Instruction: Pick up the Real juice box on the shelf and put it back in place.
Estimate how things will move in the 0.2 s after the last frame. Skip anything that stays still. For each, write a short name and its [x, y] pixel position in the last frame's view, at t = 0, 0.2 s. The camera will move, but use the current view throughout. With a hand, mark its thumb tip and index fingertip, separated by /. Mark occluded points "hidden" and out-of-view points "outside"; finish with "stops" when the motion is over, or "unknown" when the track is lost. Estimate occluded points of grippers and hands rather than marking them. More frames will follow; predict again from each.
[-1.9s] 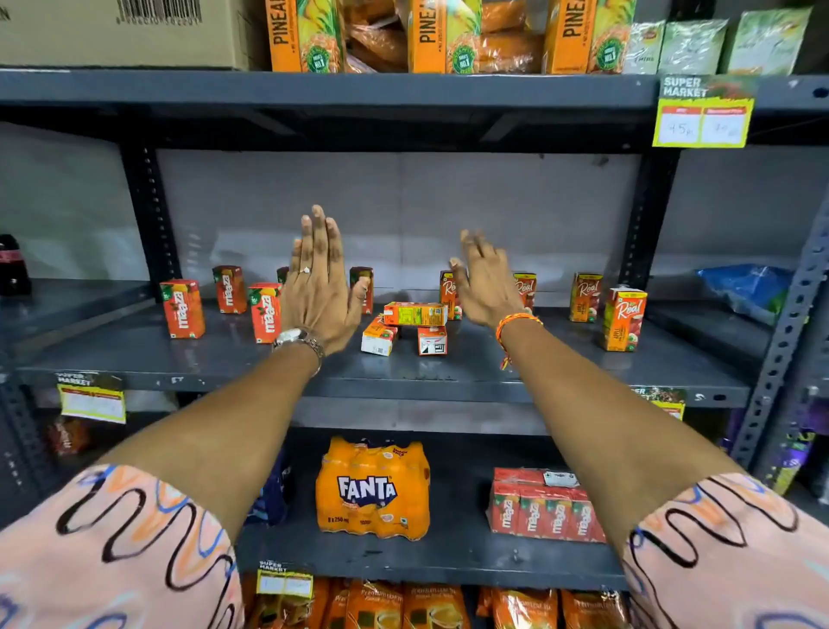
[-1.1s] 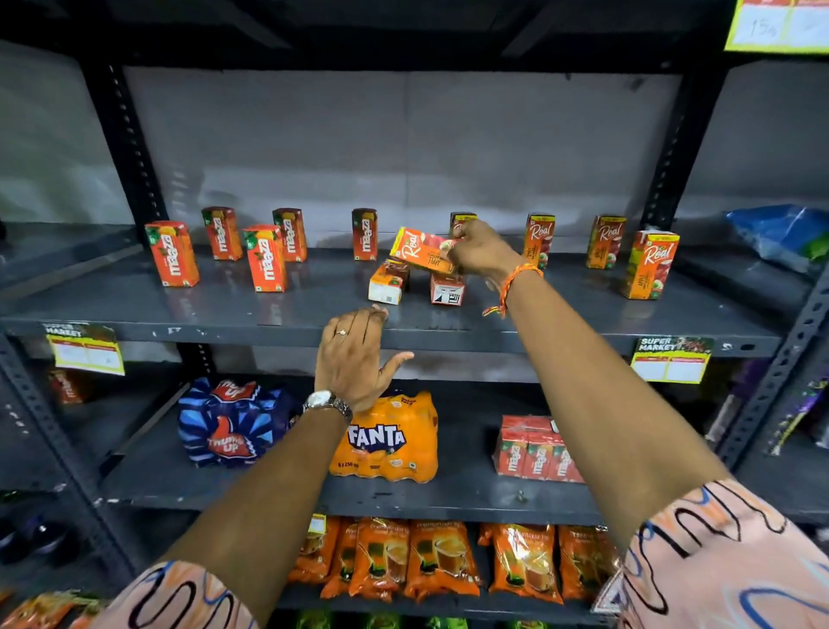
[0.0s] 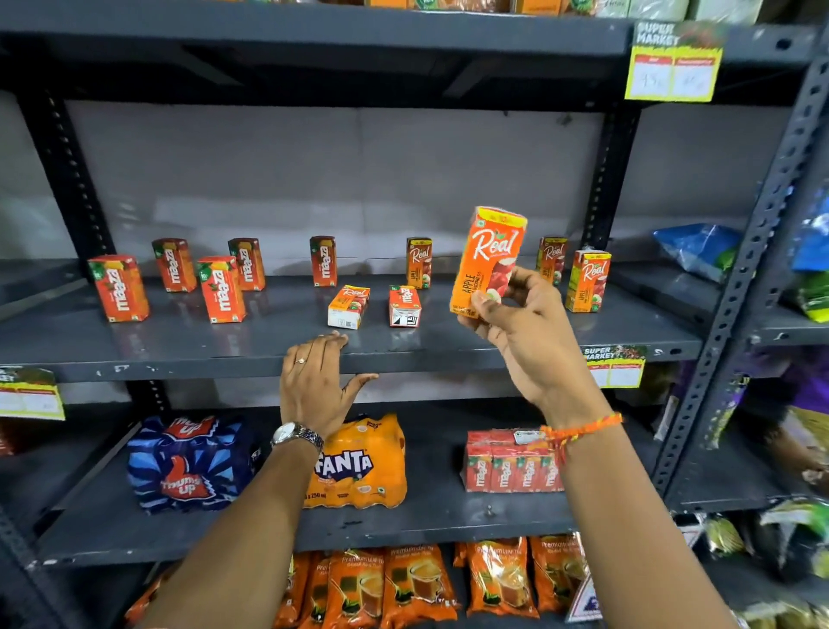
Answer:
orange Real juice box: [488, 262] [508, 270]
right hand: [475, 296]/[490, 274] [494, 297]/[516, 279]

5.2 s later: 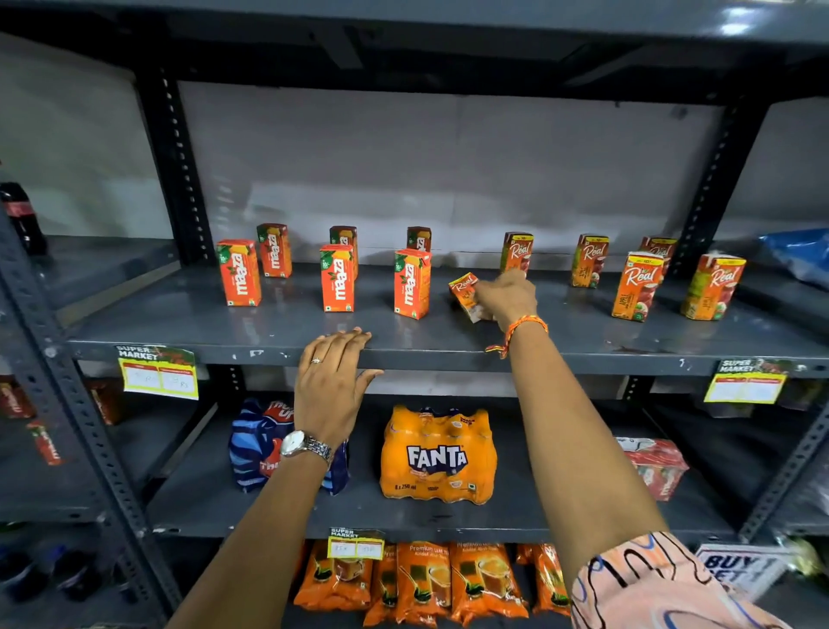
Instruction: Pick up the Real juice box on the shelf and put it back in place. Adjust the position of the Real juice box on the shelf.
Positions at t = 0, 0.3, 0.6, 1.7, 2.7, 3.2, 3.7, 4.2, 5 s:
orange Real juice box: [469, 297] [506, 275] [605, 225] [542, 280] [536, 281] [538, 282] [535, 282] [543, 281] [543, 281]
left hand: [376, 365]/[361, 335] [394, 363]/[363, 335] [467, 369]/[443, 337] [492, 362]/[484, 339] [544, 307]/[528, 292] [541, 308]/[529, 296] [542, 308]/[524, 296] [573, 344]/[528, 324] [569, 360]/[527, 338]
right hand: [480, 286]/[484, 297] [508, 294]/[515, 288] [588, 262]/[618, 236] [537, 306]/[553, 284] [635, 312]/[645, 288] [641, 308]/[640, 292] [642, 308]/[642, 290] [725, 304]/[766, 290] [696, 314]/[733, 291]

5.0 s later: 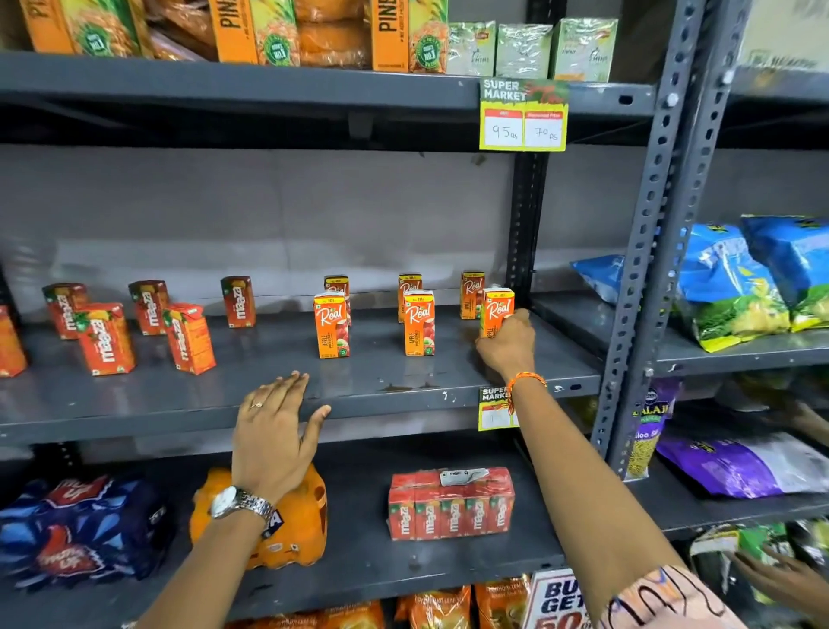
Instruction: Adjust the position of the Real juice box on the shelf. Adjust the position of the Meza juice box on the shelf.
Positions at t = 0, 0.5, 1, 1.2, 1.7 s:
red-orange Maaza juice box: [189, 338] [189, 338] [188, 336] [204, 333] [213, 331]
left hand: [324, 406]/[301, 385] [260, 399]/[264, 377] [105, 371]/[89, 358] [101, 366]/[104, 349] [102, 365]/[105, 352]
right hand: [478, 344]/[512, 320] [367, 345]/[381, 290] [167, 367]/[200, 348] [191, 358]/[223, 337] [206, 356]/[228, 340]

